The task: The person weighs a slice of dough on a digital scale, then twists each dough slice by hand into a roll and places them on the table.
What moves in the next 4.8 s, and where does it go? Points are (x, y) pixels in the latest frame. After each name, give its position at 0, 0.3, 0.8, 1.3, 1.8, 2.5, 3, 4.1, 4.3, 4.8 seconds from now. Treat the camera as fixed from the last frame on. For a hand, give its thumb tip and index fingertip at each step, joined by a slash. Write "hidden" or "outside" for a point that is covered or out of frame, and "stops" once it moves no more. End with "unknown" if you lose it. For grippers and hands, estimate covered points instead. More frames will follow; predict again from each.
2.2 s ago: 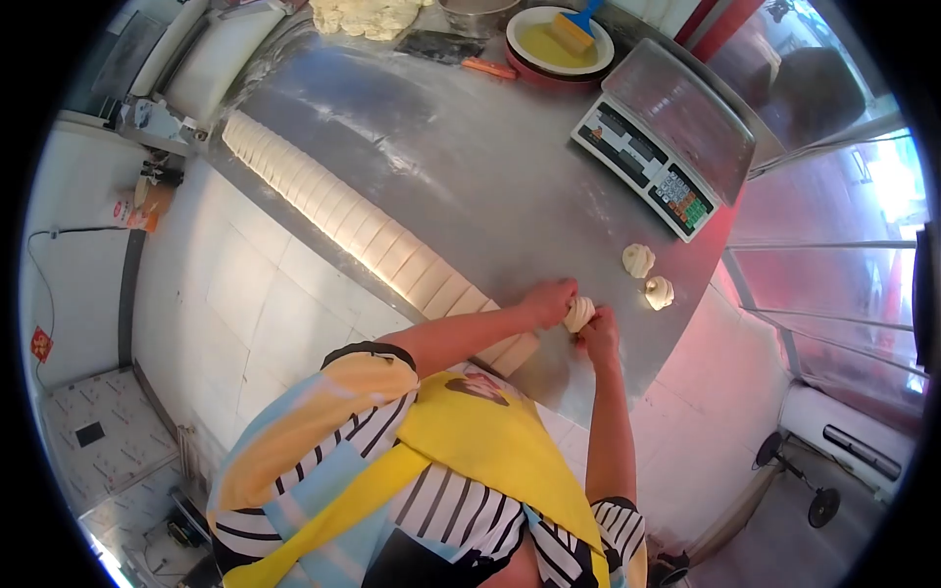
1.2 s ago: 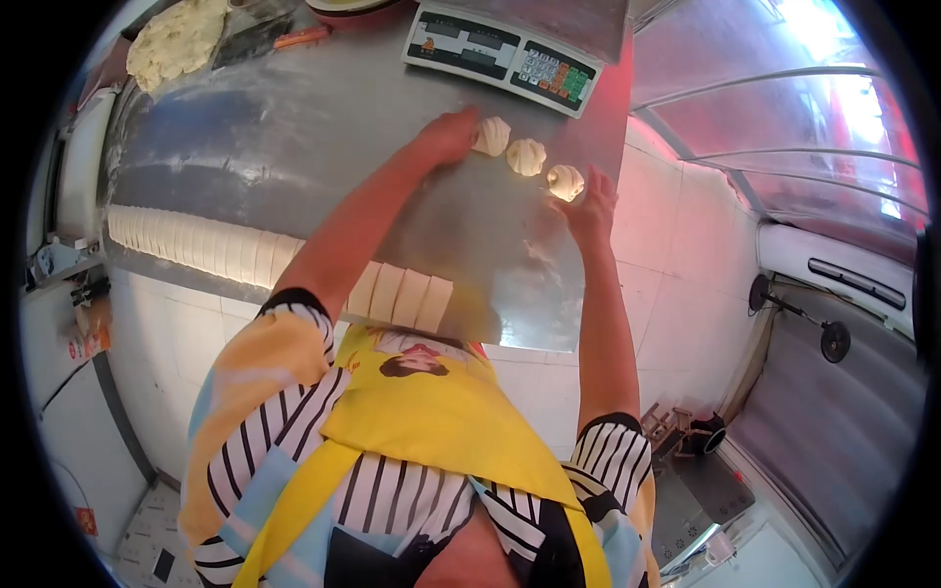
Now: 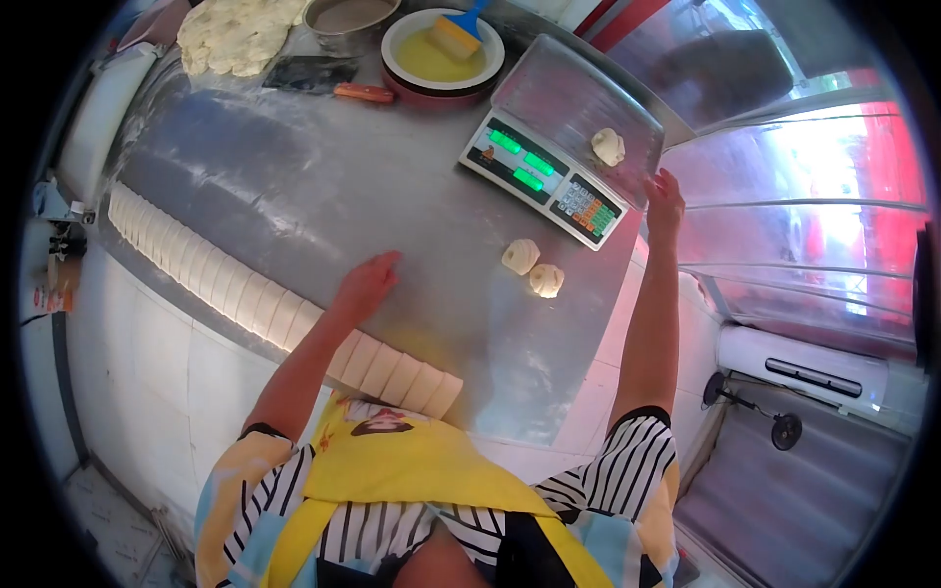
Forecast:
twisted dough roll: (607, 146) (606, 146) (605, 147) (580, 302) stops
layered dough piece: (443, 397) (443, 397) (443, 397) (443, 397) (437, 399) (485, 386) (488, 384) (502, 383) (502, 374) (491, 355)
left hand: (391, 275)/(396, 256) (379, 280)/(383, 262) (367, 284)/(371, 267) (441, 310)/(446, 292) (442, 344)/(450, 324) (452, 368)/(480, 378) (484, 366)/(486, 370) (492, 376)/(498, 363) (495, 376)/(500, 367) (483, 347)/(480, 333)
right hand: (643, 178)/(660, 170) (621, 142)/(641, 141) (595, 152)/(614, 138) (566, 315)/(601, 293) (435, 400)/(446, 376) (500, 390)/(507, 367) (495, 409)/(507, 386) (514, 360)/(500, 363) (516, 357)/(500, 359) (497, 366)/(501, 356)

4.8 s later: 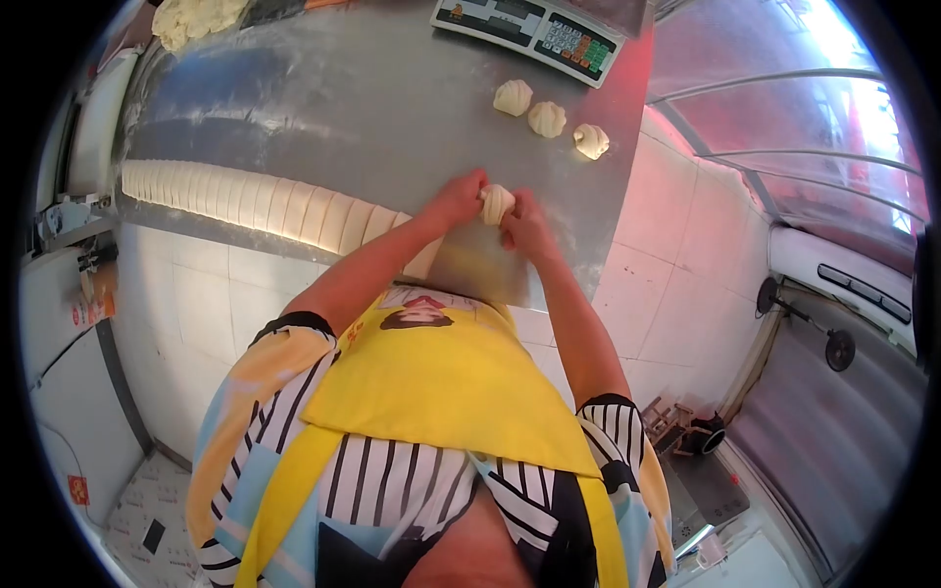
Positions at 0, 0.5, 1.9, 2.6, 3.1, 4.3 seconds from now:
layered dough piece: (496, 204) (496, 197) (469, 81) stops
layered dough piece: (422, 260) (422, 260) (422, 253) (481, 205) (469, 238) (499, 186)
left hand: (487, 198)/(483, 184) (486, 198)/(484, 187) (440, 97)/(435, 66) (472, 204)/(479, 193) (472, 195)/(494, 231) (491, 166)/(493, 170)
right hand: (504, 215)/(508, 204) (504, 201)/(506, 198) (428, 255)/(433, 225) (489, 221)/(492, 204) (494, 229)/(487, 202) (500, 224)/(511, 185)

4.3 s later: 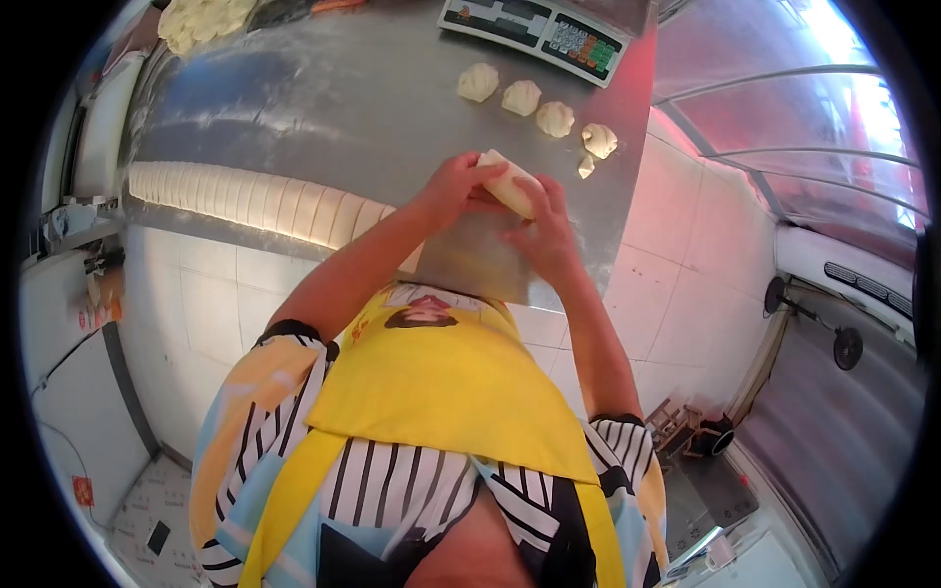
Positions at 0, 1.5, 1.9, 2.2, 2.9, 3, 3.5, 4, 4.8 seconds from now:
twisted dough roll: (598, 140) (598, 140) (598, 140) (598, 140) (598, 140) (598, 140) (601, 138) (585, 165) (583, 186)
layered dough piece: (510, 184) (507, 197) (492, 208) (491, 207) (452, 148) (424, 91) (425, 73) stops
small dough scrap: (585, 166) (585, 166) (585, 166) (585, 166) (585, 166) (586, 166) (617, 181) (612, 187) (596, 198)
left hand: (503, 163)/(504, 168) (499, 197)/(504, 190) (484, 202)/(482, 190) (478, 206)/(482, 192) (436, 153)/(439, 144) (411, 97)/(412, 86) (598, 165)/(616, 135) (584, 167)/(587, 151) (593, 178)/(593, 170)
right hand: (512, 221)/(522, 182) (529, 191)/(515, 197) (500, 217)/(505, 212) (501, 213)/(507, 206) (512, 175)/(521, 164) (560, 179)/(573, 168) (615, 178)/(618, 169) (626, 184)/(621, 180) (604, 199)/(605, 188)

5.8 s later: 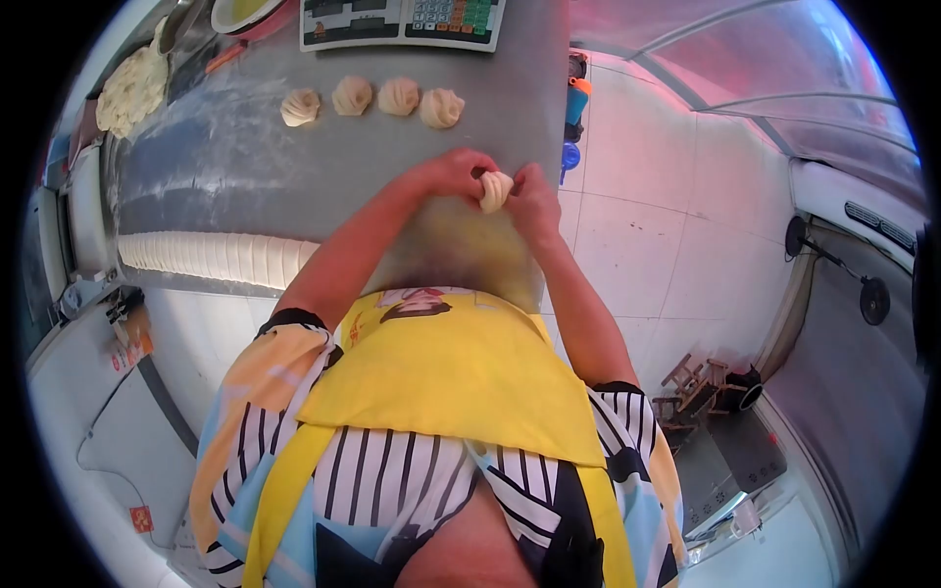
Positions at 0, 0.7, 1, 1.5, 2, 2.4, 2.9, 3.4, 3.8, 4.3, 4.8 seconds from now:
left hand: (487, 192)/(501, 180) (476, 182)/(480, 171) (479, 187)/(479, 174) (479, 191)/(490, 180) (473, 191)/(474, 176) (484, 190)/(488, 177) (488, 182)/(480, 164) (484, 185)/(478, 166) (473, 183)/(464, 165) (467, 178)/(466, 156) (472, 194)/(480, 158)
right hand: (507, 195)/(525, 179) (504, 185)/(519, 185) (499, 194)/(505, 188) (503, 193)/(507, 184) (502, 199)/(498, 181) (499, 199)/(500, 185) (497, 197)/(509, 183) (500, 189)/(514, 178) (493, 196)/(512, 177) (495, 195)/(514, 174) (476, 208)/(488, 160)

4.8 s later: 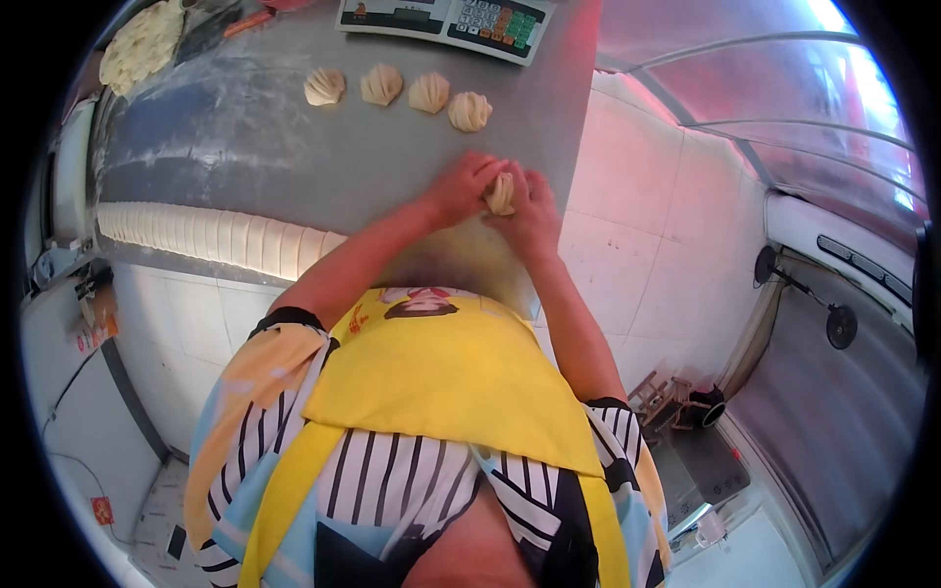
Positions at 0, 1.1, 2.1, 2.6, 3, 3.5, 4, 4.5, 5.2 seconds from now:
twisted dough roll: (500, 193) (527, 134) stops
layered dough piece: hidden (326, 267) (360, 252) (406, 191) outside outside outside (291, 136) (247, 290)
left hand: (491, 199)/(507, 166) (274, 227)/(261, 203) (336, 270)/(340, 251) (340, 234)/(343, 223) (255, 230)/(258, 222) (284, 164)/(287, 158) (294, 164)/(297, 158) (281, 125)/(317, 118) (247, 285)/(264, 267)
right hand: (495, 214)/(515, 168) (355, 263)/(365, 231) (362, 261)/(370, 255) (403, 200)/(416, 184) outside outside outside (300, 173)/(295, 138) (261, 139)/(264, 122)

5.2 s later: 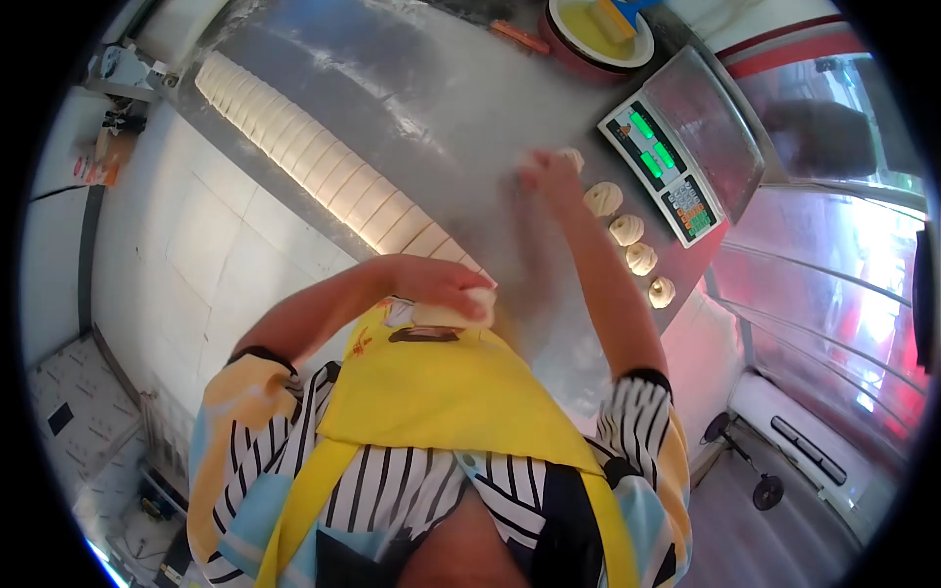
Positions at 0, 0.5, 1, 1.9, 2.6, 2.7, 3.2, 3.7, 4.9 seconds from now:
layered dough piece: (572, 159) (572, 159) (572, 159) (572, 159) (572, 159) (572, 159) (572, 159) (563, 161) (582, 186)
layered dough piece: (453, 309) (526, 222) (558, 286) (568, 314) (556, 302) (557, 302) (555, 292) (541, 141) (555, 161)
layered dough slice: (476, 293) (476, 293) (476, 293) (476, 293) (476, 293) (476, 293) (476, 293) (476, 293) (538, 292)
left hand: (480, 311)/(488, 300) (527, 212)/(522, 204) (553, 255)/(555, 266) (558, 309)/(568, 302) (547, 289)/(550, 279) (549, 295)/(552, 283) (542, 283)/(545, 274) (526, 134)/(534, 127) (534, 287)/(534, 284)
right hand: (521, 174)/(524, 158) (534, 240)/(537, 228) (567, 308)/(581, 289) (578, 293)/(569, 292) (560, 307)/(567, 303) (560, 307)/(565, 303) (557, 295)/(565, 288) (555, 177)/(572, 142) (543, 313)/(564, 293)

